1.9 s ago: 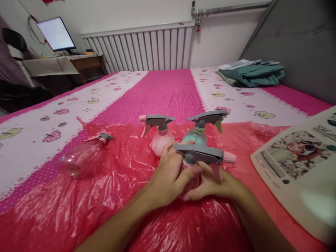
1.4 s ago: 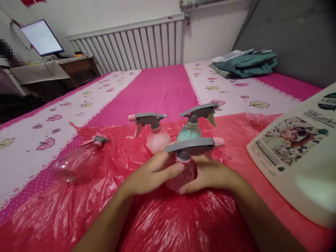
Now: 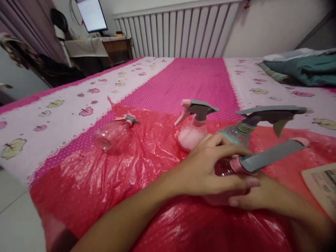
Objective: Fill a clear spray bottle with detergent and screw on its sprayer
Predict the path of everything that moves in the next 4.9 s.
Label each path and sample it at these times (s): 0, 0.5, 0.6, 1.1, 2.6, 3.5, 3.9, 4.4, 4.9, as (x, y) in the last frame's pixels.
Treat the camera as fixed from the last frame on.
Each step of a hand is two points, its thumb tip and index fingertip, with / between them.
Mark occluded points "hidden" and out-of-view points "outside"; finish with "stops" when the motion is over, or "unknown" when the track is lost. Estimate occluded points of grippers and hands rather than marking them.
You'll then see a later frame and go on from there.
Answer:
grey and pink trigger sprayer on a clear pink bottle: (257, 161) (243, 159) (241, 159) (238, 153) (232, 151) (231, 145) (229, 143) (216, 151) (214, 130)
left hand: (266, 189)/(255, 164) (258, 181)/(248, 171) (262, 183)/(243, 172) (256, 171)/(248, 171) (261, 190)/(254, 162) (239, 159)/(245, 156) (244, 160)/(235, 155) (257, 170)/(238, 157) (238, 149)/(229, 136)
right hand: (222, 200)/(205, 170) (215, 196)/(200, 167) (214, 196)/(199, 162) (216, 200)/(202, 156) (216, 199)/(201, 153) (220, 197)/(203, 145) (221, 198)/(203, 147) (214, 197)/(201, 162) (215, 197)/(203, 135)

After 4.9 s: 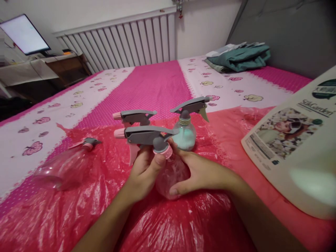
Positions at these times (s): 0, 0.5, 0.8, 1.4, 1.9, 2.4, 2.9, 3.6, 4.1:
grey and pink trigger sprayer on a clear pink bottle: (155, 137) (165, 144) (167, 145) (169, 145) (169, 149) (171, 147) (177, 148) (171, 144) (177, 148)
left hand: (164, 154)/(170, 139) (168, 158)/(175, 155) (171, 159)/(175, 161) (170, 158)/(178, 154) (172, 165)/(180, 160) (172, 162)/(180, 160) (178, 170)/(191, 164) (169, 159)/(180, 157) (175, 161)/(183, 157)
right hand: (168, 200)/(155, 142) (169, 200)/(155, 158) (170, 201)/(155, 159) (174, 201)/(158, 151) (209, 153)/(185, 148) (176, 163)/(164, 157) (169, 170)/(175, 158) (173, 170)/(171, 158) (170, 169)/(176, 159)

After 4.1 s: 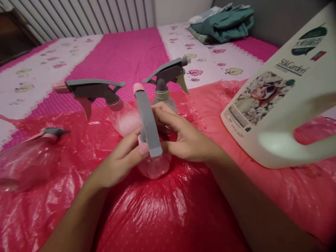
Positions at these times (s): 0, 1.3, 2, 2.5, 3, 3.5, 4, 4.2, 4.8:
grey and pink trigger sprayer on a clear pink bottle: (150, 127) (139, 121) (141, 130) (144, 132) (145, 133) (146, 133) (146, 132) (148, 133) (149, 133)
left hand: (149, 141)/(159, 137) (138, 140)/(150, 123) (154, 155)/(150, 143) (145, 149)/(153, 143) (146, 151)/(149, 131) (144, 150)/(137, 133) (149, 161)/(137, 132) (146, 159)/(138, 131) (153, 178)/(145, 125)
right hand: (140, 151)/(150, 139) (134, 152)/(148, 136) (138, 154)/(139, 107) (137, 157)/(146, 127) (140, 160)/(161, 137) (144, 160)/(156, 133) (140, 158)/(154, 132) (139, 162)/(159, 140) (141, 159)/(147, 146)

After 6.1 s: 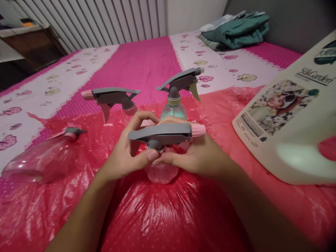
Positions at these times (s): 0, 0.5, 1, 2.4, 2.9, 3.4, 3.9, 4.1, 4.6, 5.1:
grey and pink trigger sprayer on a clear pink bottle: (161, 134) (157, 135) (157, 136) (162, 142) (164, 143) (162, 143) (164, 146) (164, 146) (161, 145) (165, 138)
left hand: (163, 156)/(161, 125) (161, 158)/(160, 127) (161, 159)/(162, 127) (161, 164)/(161, 123) (156, 156)/(161, 122) (158, 149)/(163, 120) (160, 150)/(164, 122) (163, 150)/(165, 122) (159, 146)/(164, 120) (156, 148)/(162, 122)
right hand: (150, 157)/(150, 145) (158, 151)/(163, 152) (153, 154)/(159, 151) (157, 156)/(151, 150) (157, 157)/(156, 146) (153, 155)/(154, 140) (151, 153)/(159, 146) (152, 157)/(164, 146) (150, 156)/(160, 148) (161, 148)/(145, 138)

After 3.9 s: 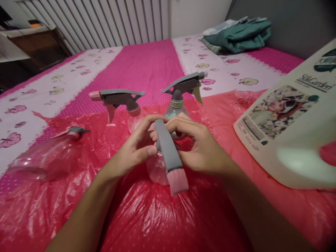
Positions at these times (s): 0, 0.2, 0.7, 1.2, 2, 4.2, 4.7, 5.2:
grey and pink trigger sprayer on a clear pink bottle: (167, 147) (167, 147) (164, 145) (169, 139) (171, 146) (172, 139) stops
left hand: (163, 150)/(167, 123) (166, 151)/(169, 123) (162, 146)/(168, 121) (159, 148)/(166, 123) (164, 153)/(168, 123) (168, 164)/(176, 130) (162, 144)/(170, 119) (158, 149)/(171, 117)
right hand: (155, 153)/(162, 147) (155, 157)/(167, 147) (154, 156)/(163, 148) (164, 148)/(149, 138) (165, 153)/(157, 143) (155, 155)/(172, 141) (155, 155)/(161, 139) (164, 148)/(155, 146)

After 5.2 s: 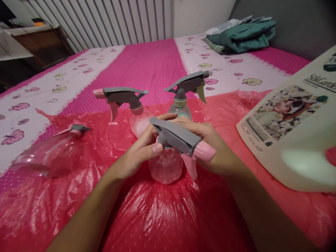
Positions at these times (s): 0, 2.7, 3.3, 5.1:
grey and pink trigger sprayer on a clear pink bottle: (173, 137) (166, 141) (161, 140) (166, 137)
left hand: (162, 148)/(174, 116) (167, 146)/(180, 117) (157, 152)/(180, 134) unknown
right hand: (168, 147)/(159, 145) (162, 154)/(166, 144) (160, 162)/(178, 142) (195, 129)/(166, 136)

